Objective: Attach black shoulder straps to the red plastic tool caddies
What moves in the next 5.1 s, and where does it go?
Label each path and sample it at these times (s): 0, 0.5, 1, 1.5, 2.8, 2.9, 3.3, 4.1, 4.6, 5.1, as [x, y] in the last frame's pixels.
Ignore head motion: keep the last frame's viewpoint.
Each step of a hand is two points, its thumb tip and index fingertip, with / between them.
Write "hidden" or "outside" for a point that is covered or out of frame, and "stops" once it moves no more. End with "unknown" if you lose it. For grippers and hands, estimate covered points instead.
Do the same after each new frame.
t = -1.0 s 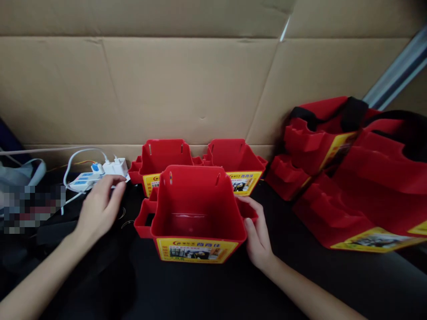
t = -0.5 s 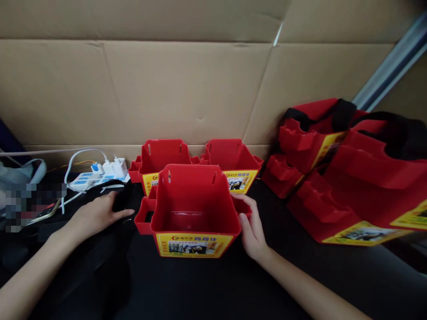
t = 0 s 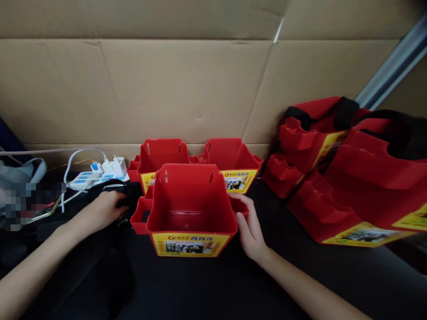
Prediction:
red plastic tool caddy with yellow label: [189, 214] [191, 215] [191, 215] [191, 215] [191, 196] [190, 197] [192, 197] [191, 215] stops
black shoulder strap: hidden [166, 114] [245, 143] [276, 131] [298, 154] [288, 154] [247, 178] [259, 194] [227, 171] [206, 182]
right hand: [238, 210]/[231, 193] [233, 204]/[229, 183] [232, 137]/[241, 172] [423, 88]/[415, 119] [291, 118]/[277, 127] [277, 132]/[274, 142] [237, 173]/[252, 180] [247, 173]/[258, 183] [239, 171]/[230, 158] [214, 176]/[218, 178]

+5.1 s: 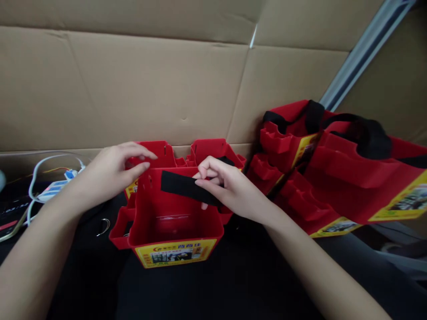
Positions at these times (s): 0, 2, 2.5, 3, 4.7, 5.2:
red plastic tool caddy with yellow label: [175, 222] hidden hidden [161, 246] [177, 246] [180, 250]
black shoulder strap: [190, 187] [220, 176] [219, 168] [219, 186] [153, 259] [159, 239]
right hand: [198, 179]/[202, 181] [205, 193]/[201, 198] [205, 195]/[202, 204] [204, 198]/[197, 194] [204, 205]/[195, 208] [207, 206]/[190, 196]

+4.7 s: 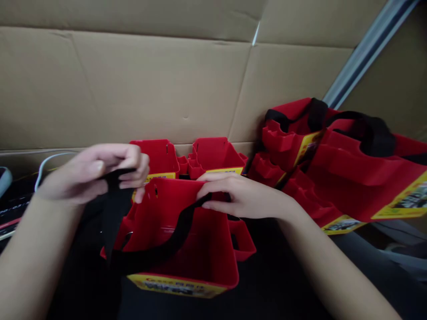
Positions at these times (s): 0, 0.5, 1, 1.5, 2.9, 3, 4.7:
red plastic tool caddy with yellow label: [180, 242] [183, 245] [187, 252] stops
black shoulder strap: [157, 253] [163, 234] [160, 240] [163, 239] [184, 228] [184, 228] [188, 226]
left hand: [137, 164]/[122, 172] [164, 155]/[162, 154] [165, 165]/[161, 171] [167, 197]/[177, 188] [173, 185]/[175, 187] [174, 185]/[176, 188] [170, 180]/[164, 189]
right hand: [206, 202]/[197, 205] [209, 204]/[192, 194] [204, 173]/[185, 180] [191, 183]/[178, 184] [186, 196]/[176, 192] [186, 194]/[175, 190] [185, 198]/[179, 199]

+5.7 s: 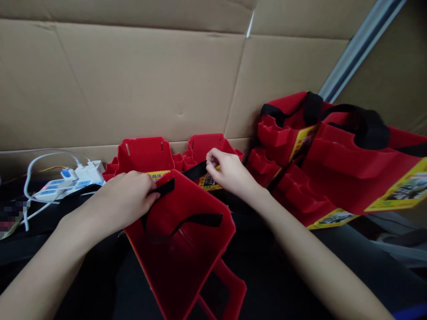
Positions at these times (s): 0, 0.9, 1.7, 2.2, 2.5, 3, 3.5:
red plastic tool caddy with yellow label: [181, 247] [183, 250] [186, 258] [177, 246] [174, 219] [196, 230] [174, 231]
black shoulder strap: [180, 224] [197, 217] [204, 222] [149, 212] [154, 190] [164, 184] [211, 165]
left hand: [157, 191]/[155, 199] [180, 205]/[184, 214] [192, 226]/[196, 229] [134, 205]/[159, 182] [200, 283]/[213, 247] [196, 282]/[180, 298] [188, 284]/[183, 303]
right hand: [208, 164]/[206, 163] [197, 182]/[173, 176] [193, 182]/[173, 180] [188, 185]/[172, 185] [192, 176]/[178, 164] [210, 187]/[200, 180] [241, 157]/[239, 154]

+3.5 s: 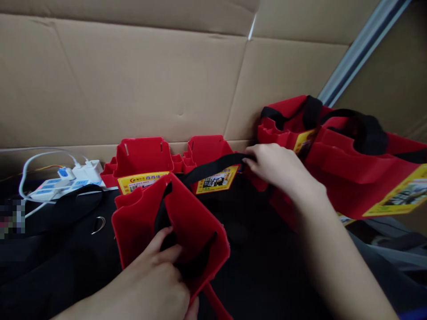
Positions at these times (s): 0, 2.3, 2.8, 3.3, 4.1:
red plastic tool caddy with yellow label: [172, 233] hidden hidden [148, 242] [169, 274]
black shoulder strap: [210, 167] [171, 231] [168, 227] [178, 221] [170, 219]
right hand: [241, 160]/[239, 156] [228, 216]/[216, 206] [238, 238]/[227, 227] [239, 247]/[227, 217] [216, 214]/[195, 211]

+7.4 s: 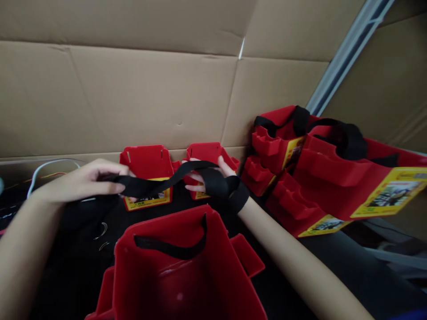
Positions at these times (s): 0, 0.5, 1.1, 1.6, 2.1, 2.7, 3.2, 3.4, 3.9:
black shoulder strap: [183, 173] [201, 160] [175, 250] [175, 252] [175, 252] [174, 251] [174, 250] [174, 249] [174, 243]
left hand: [128, 184]/[128, 188] [178, 168]/[179, 152] [154, 144]/[155, 165] [164, 155]/[162, 172] [178, 166]/[183, 158] [170, 163]/[168, 172] [179, 170]/[178, 153] [178, 167]/[177, 152] [178, 172]/[176, 157]
right hand: [206, 159]/[190, 163] [176, 175]/[172, 175] [184, 159]/[197, 166] [181, 162]/[182, 164] [184, 158]/[180, 160] [179, 161]/[177, 160] [177, 163]/[181, 161] stops

